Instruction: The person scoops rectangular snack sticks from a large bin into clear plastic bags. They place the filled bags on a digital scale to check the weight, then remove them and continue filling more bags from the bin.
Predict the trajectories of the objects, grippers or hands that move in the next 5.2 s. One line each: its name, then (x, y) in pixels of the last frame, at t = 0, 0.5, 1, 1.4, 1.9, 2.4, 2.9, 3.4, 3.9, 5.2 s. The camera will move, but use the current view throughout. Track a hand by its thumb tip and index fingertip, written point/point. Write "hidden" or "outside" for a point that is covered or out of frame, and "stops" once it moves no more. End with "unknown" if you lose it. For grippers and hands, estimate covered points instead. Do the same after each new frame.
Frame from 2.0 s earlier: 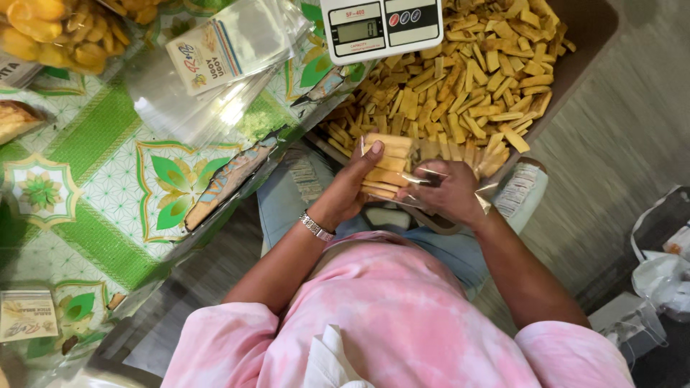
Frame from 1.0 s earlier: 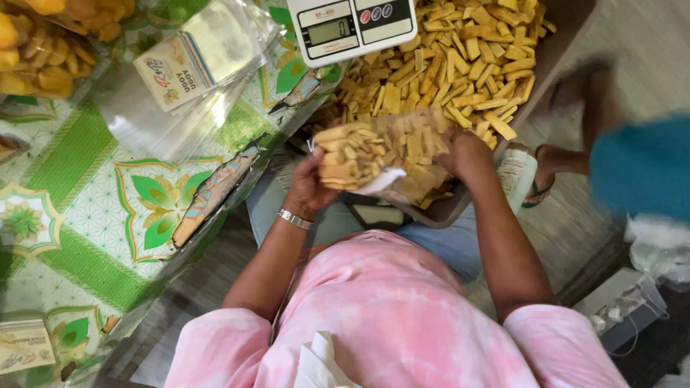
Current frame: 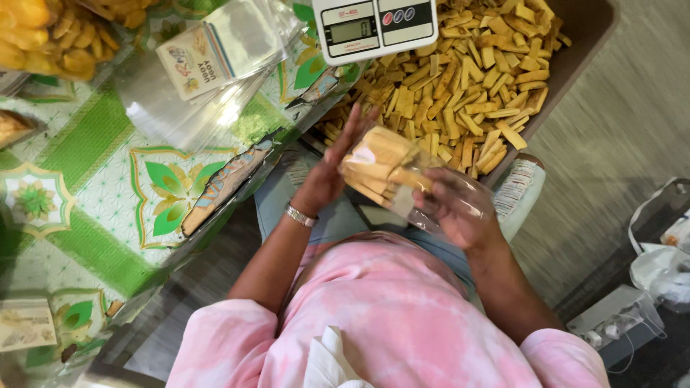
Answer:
clear labeled plastic bag of snack sticks: (394, 172) (398, 170) (404, 186) (401, 178) (410, 183) (413, 182) (405, 164) (402, 159) (397, 171) (406, 177)
rectangular yellow snack stick: (410, 179) (431, 168) (412, 198) (424, 203) (435, 203) (439, 206) (467, 170) (461, 162) (409, 178) (414, 197)
left hand: (338, 155)/(367, 118) (357, 185)/(368, 115) (376, 153)/(382, 132) (371, 141)/(387, 140) (391, 151)/(399, 153) (394, 158)/(396, 140) (360, 140)/(376, 130) (350, 140)/(373, 136) (364, 144)/(382, 128) (375, 148)/(386, 125)
right hand: (439, 188)/(431, 173) (456, 183)/(449, 170) (436, 210)/(434, 201) (436, 216)/(428, 192) (415, 207)/(418, 199) (417, 209)/(421, 208) (493, 181)/(501, 177) (478, 170)/(468, 155) (430, 187)/(425, 169) (449, 202)/(446, 194)

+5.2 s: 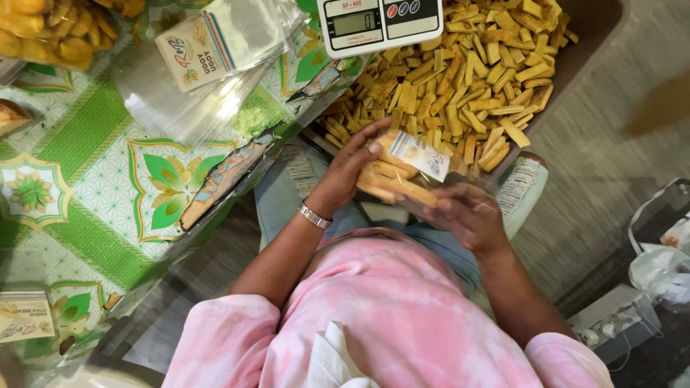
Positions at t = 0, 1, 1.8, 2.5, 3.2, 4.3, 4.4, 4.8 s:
clear labeled plastic bag of snack sticks: (408, 172) (388, 171) (398, 164) (409, 179) (398, 172) (410, 186) (408, 185) (395, 165)
rectangular yellow snack stick: (415, 193) (436, 219) (418, 187) hidden hidden hidden hidden hidden
left hand: (376, 144)/(387, 119) (339, 135)/(380, 113) (368, 138)/(381, 113) (377, 153)/(392, 131) (370, 151)/(381, 122) (380, 154)/(396, 134) (383, 152)/(396, 137) (349, 127)/(382, 138)
right hand: (450, 197)/(447, 190) (476, 233)/(474, 217) (432, 206)/(430, 178) (422, 195)/(423, 179) (435, 202)/(427, 173) (417, 198)/(426, 181) (411, 196)/(421, 177) (516, 186)/(494, 154)

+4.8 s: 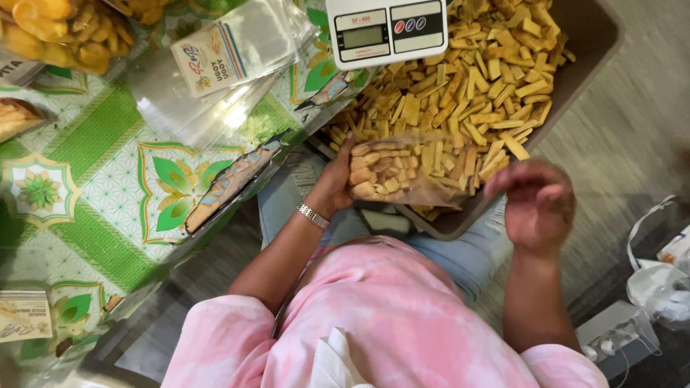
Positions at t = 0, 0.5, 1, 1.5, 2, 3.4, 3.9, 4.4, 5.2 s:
clear labeled plastic bag of snack sticks: (399, 172) (388, 147) (397, 165) (388, 185) (393, 152) (391, 169) (395, 175) (399, 173) (388, 168)
small handful of yellow snack sticks: hidden hidden hidden hidden hidden hidden (497, 102) (478, 128) (458, 106)
left hand: (355, 134)/(386, 146) (349, 125)/(375, 115) (344, 113)/(389, 107) (364, 150)/(387, 132) (364, 130)/(384, 106) (387, 190)/(369, 129) (391, 193)/(373, 131) (393, 191)/(376, 131) (383, 192)/(365, 126)
right hand: (519, 196)/(497, 164) (377, 208)/(449, 124) (435, 196)/(471, 135) (389, 210)/(387, 206) (390, 174)/(389, 171) (446, 134)/(457, 118) (491, 112)/(491, 99) (479, 130)/(483, 106) (442, 111)/(463, 99)

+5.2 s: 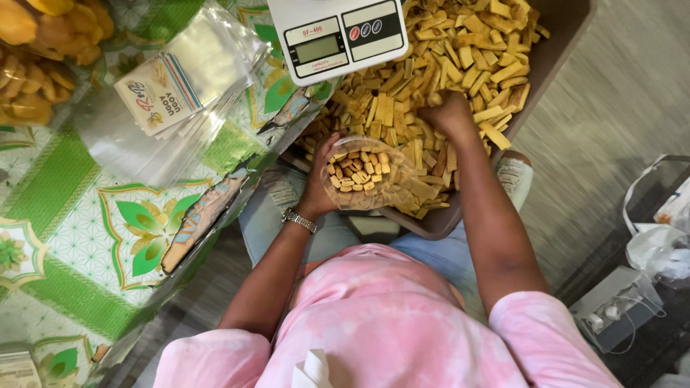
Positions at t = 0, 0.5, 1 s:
small handful of yellow snack sticks: (433, 100) (434, 84) (441, 82)
right hand: (418, 108)/(438, 93) (424, 83)/(451, 82) (424, 90)/(442, 106)

